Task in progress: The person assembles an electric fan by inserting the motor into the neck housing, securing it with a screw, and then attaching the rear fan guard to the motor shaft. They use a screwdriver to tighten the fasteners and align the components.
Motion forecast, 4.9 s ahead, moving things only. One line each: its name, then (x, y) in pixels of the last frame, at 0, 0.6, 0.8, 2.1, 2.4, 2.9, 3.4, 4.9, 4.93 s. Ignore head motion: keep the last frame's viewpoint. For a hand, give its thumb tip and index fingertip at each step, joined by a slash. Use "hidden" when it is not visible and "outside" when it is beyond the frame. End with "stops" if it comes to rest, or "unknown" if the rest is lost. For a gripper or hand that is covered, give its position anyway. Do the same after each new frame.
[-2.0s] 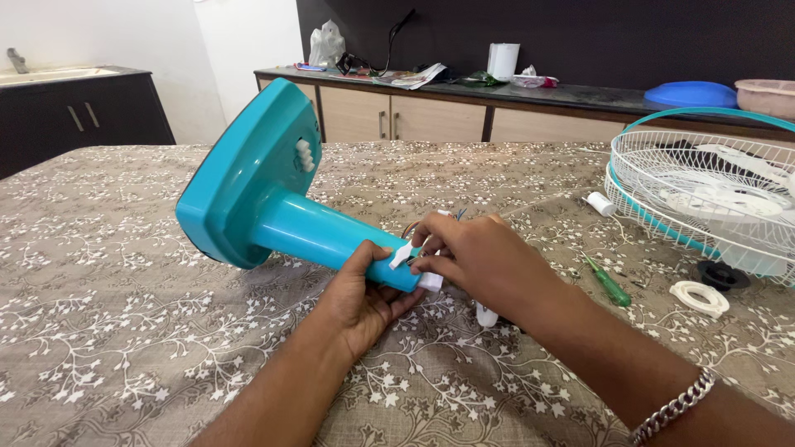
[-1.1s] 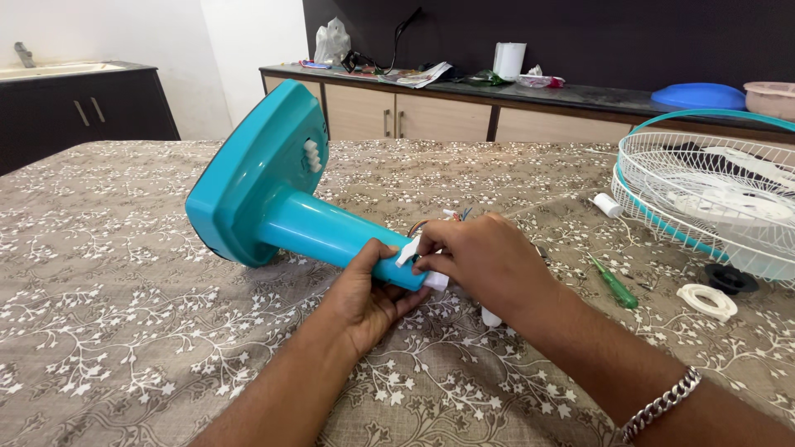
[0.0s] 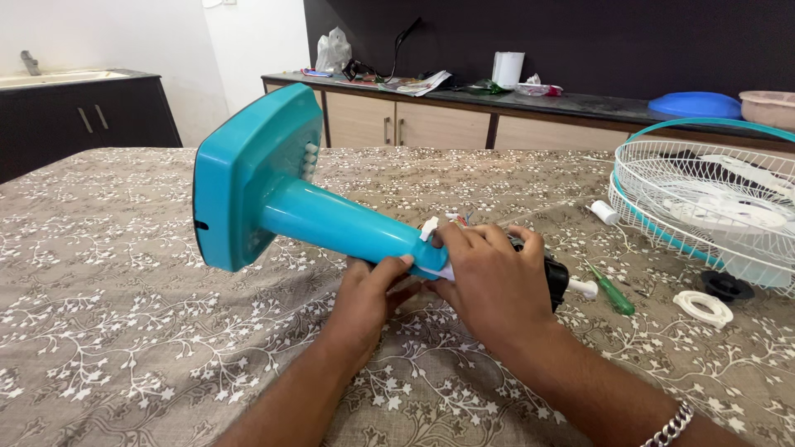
teal fan base with neck: (292, 205) (343, 62) (353, 39) (230, 219) (233, 217) (231, 221) (236, 217) (256, 191) (256, 192)
metal fan motor with black gearbox: (544, 279) (483, 271) (442, 284) (479, 316) (480, 312) (478, 313) (485, 305) (481, 317) (480, 317)
white wing-head screw: (429, 230) (468, 158) hidden hidden hidden hidden hidden hidden hidden
left hand: (408, 254)/(413, 253) (436, 170)/(381, 153) (430, 129)/(389, 126) (413, 229)/(414, 241) (397, 222)/(411, 238) (386, 224)/(401, 250) (386, 229)/(395, 255) (381, 212)/(406, 248) (376, 212)/(408, 250)
right hand: (430, 287)/(437, 228) (448, 220)/(460, 186) (466, 192)/(459, 194) (421, 214)/(419, 247) (410, 222)/(411, 241) (474, 291)/(488, 227) (475, 331)/(471, 257) (522, 246)/(514, 239) (513, 242)/(506, 235)

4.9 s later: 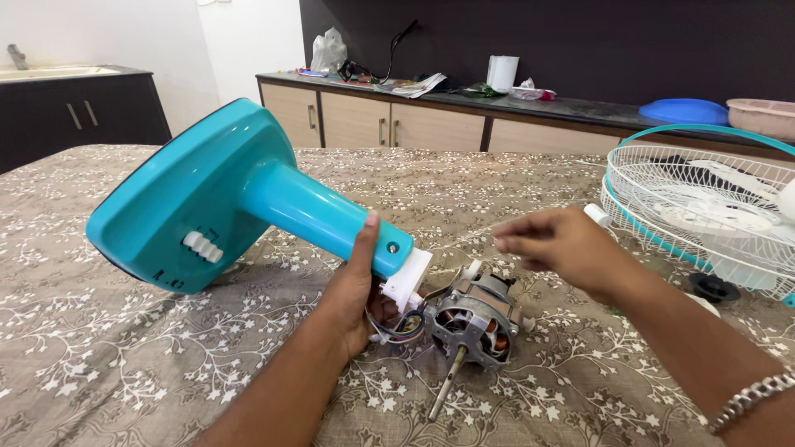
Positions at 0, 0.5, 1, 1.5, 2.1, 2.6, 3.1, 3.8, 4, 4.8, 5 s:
metal fan motor with black gearbox: (473, 323) (475, 328) (475, 335) stops
left hand: (371, 217)/(402, 255) (349, 221)/(406, 246) (348, 223)/(403, 246) (349, 219)/(398, 250) (348, 221)/(398, 248) (350, 223)/(399, 247) (352, 219)/(402, 241) (354, 221)/(399, 232) (354, 221)/(404, 232) (352, 221)/(400, 240) (354, 218)/(405, 239)
right hand: (507, 248)/(500, 241) (398, 252)/(394, 236) (396, 260)/(398, 249) (397, 264)/(394, 252) (391, 265)/(390, 241) (387, 264)/(392, 239) (391, 264)/(382, 227) (382, 267)/(389, 216) (386, 259)/(389, 210) (384, 261)/(390, 211) (381, 264)/(396, 215)

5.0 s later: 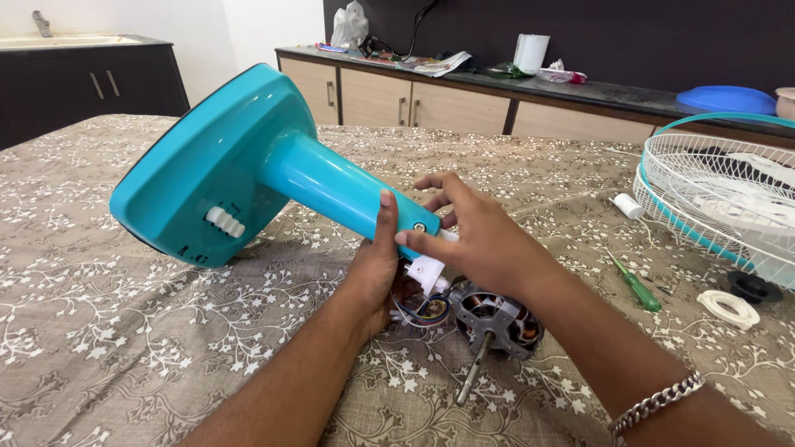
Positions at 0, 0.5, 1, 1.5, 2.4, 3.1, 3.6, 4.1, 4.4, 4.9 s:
teal fan base with neck: (273, 166) (277, 170) (278, 169) (275, 170) (278, 174) (290, 175) (276, 167) (304, 170) (303, 166) (311, 159)
left hand: (381, 191)/(429, 218) (394, 200)/(431, 222) (397, 195)/(434, 229) (397, 201)/(438, 222) (395, 192)/(421, 237) (420, 213)/(418, 242) (425, 215)/(418, 238) (431, 220)/(426, 247) stops
right hand: (407, 240)/(423, 191) (413, 238)/(414, 191) (414, 234)/(409, 190) (409, 235)/(406, 189) (482, 176)/(488, 209) (496, 257)/(493, 302) (508, 270)/(502, 298) (502, 267)/(502, 317) (501, 263)/(497, 290) (497, 263)/(497, 304)

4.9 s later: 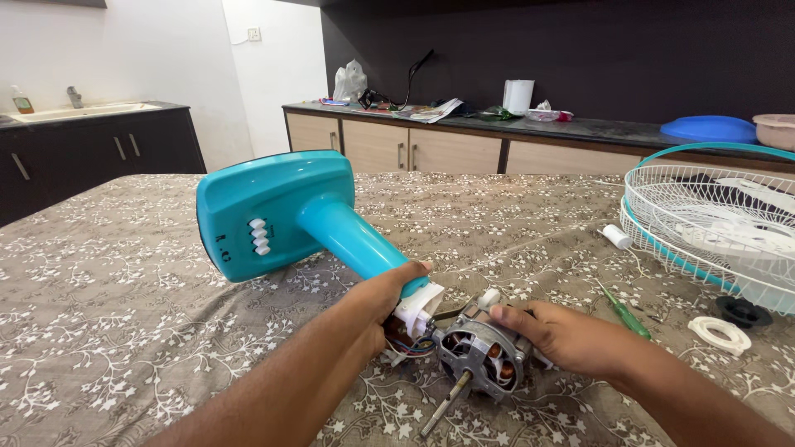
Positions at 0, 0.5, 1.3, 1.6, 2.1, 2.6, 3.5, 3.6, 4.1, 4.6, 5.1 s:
teal fan base with neck: (311, 219) (302, 217) (275, 221) (276, 215) (272, 262) (263, 275) (269, 265) (269, 266) (273, 261) (302, 235) (299, 220)
metal fan motor with black gearbox: (486, 353) (481, 358) (488, 303) (511, 261) (506, 286) (496, 314) (506, 335) (508, 333) (509, 338) (512, 359) (522, 323)
white wing-head screw: hidden hidden hidden (408, 209) (406, 248) (402, 263) (411, 267) (412, 268) (409, 273) (410, 285) (410, 299)
left hand: (429, 265)/(422, 290) (421, 261)/(413, 292) (382, 211)/(395, 232) (404, 225)/(401, 233) (412, 279)/(410, 271) (374, 254)/(393, 269) (392, 256)/(398, 266) (397, 259)/(399, 265) (400, 265)/(402, 272) (400, 272)/(408, 281) (398, 274)/(398, 281)
right hand: (488, 306)/(496, 345) (494, 317)/(517, 329) (506, 275)/(502, 254) (505, 271)/(511, 216) (500, 324)/(510, 284) (493, 387)/(506, 319) (509, 295)/(519, 291) (532, 286)/(538, 285) (499, 276)/(498, 247) (402, 310)/(407, 277) (388, 308)/(401, 276)

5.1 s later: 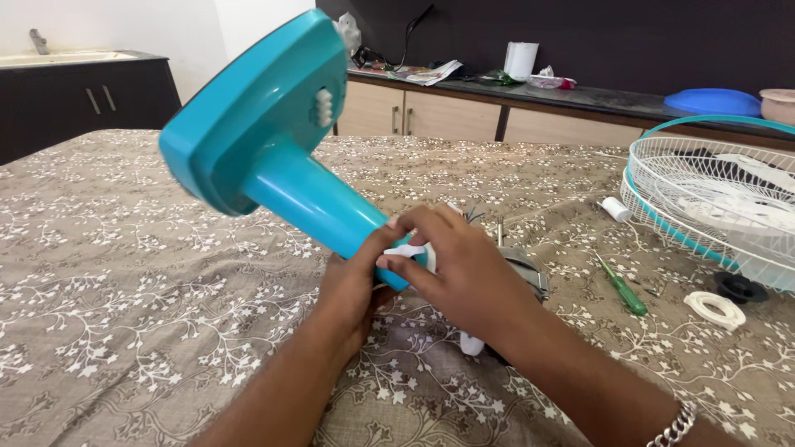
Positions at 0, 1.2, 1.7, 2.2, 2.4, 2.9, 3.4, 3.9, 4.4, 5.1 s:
teal fan base with neck: (283, 164) (271, 184) (271, 187) (266, 187) (267, 186) (271, 190) (269, 191) (266, 195) (266, 201) (267, 207)
metal fan motor with black gearbox: (519, 283) (512, 319) (509, 296) (507, 292) (507, 293) (504, 291) (504, 287) (501, 287) (496, 291) (497, 293)
white wing-head screw: (404, 253) (409, 241) (406, 236) (402, 231) (403, 231) (401, 233) (400, 228) stops
left hand: (391, 228)/(391, 237) (365, 219)/(380, 228) (363, 219)/(377, 227) (360, 215)/(374, 225) (361, 217)/(371, 225) (362, 218)/(377, 229) (362, 216)/(377, 228) (357, 216)/(375, 228) (355, 217)/(377, 237) (359, 221)/(374, 242)
right hand: (380, 262)/(395, 229) (405, 233)/(397, 217) (561, 301)/(571, 296) (554, 320)/(551, 343) (555, 299)/(556, 348) (548, 324)/(537, 296) (560, 298)/(559, 344) (557, 304)/(545, 340) (536, 351)/(529, 328) (543, 342)/(542, 324)

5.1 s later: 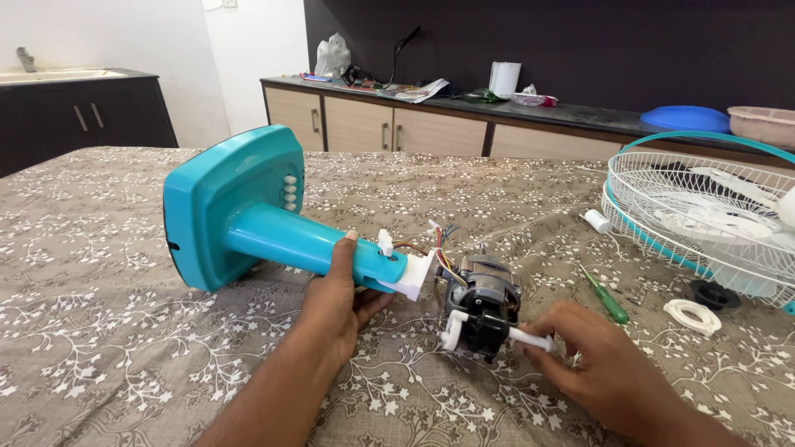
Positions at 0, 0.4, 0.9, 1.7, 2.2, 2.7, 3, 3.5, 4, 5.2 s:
teal fan base with neck: (258, 227) (255, 231) (266, 223) (271, 221) (271, 231) (273, 231) (271, 229) (274, 234) (273, 229) (270, 215)
metal fan motor with black gearbox: (482, 308) (496, 301) (500, 326) (503, 335) (496, 334) (503, 330) (504, 329) (503, 318) (504, 313) (502, 326)
white wing-head screw: (385, 242) (401, 242) (405, 254) (403, 256) (396, 255) (401, 251) (404, 258) (400, 249) (397, 253) (404, 258)
left hand: (348, 240)/(363, 259) (370, 241)/(378, 253) (372, 248)/(388, 261) (371, 250)/(391, 266) (370, 248)/(390, 263) (371, 248)/(392, 261) (373, 249)/(389, 263) (368, 248)/(387, 263) (373, 250)/(387, 264) (375, 251)/(386, 260)
right hand: (526, 355)/(525, 337) (541, 349)/(548, 340) (442, 283)/(423, 245) (398, 294)/(388, 246) (389, 261)/(398, 245) (417, 263)/(393, 240) (415, 266)/(397, 246) (415, 267)/(399, 241) (404, 262)/(426, 248) (394, 284)/(412, 250)

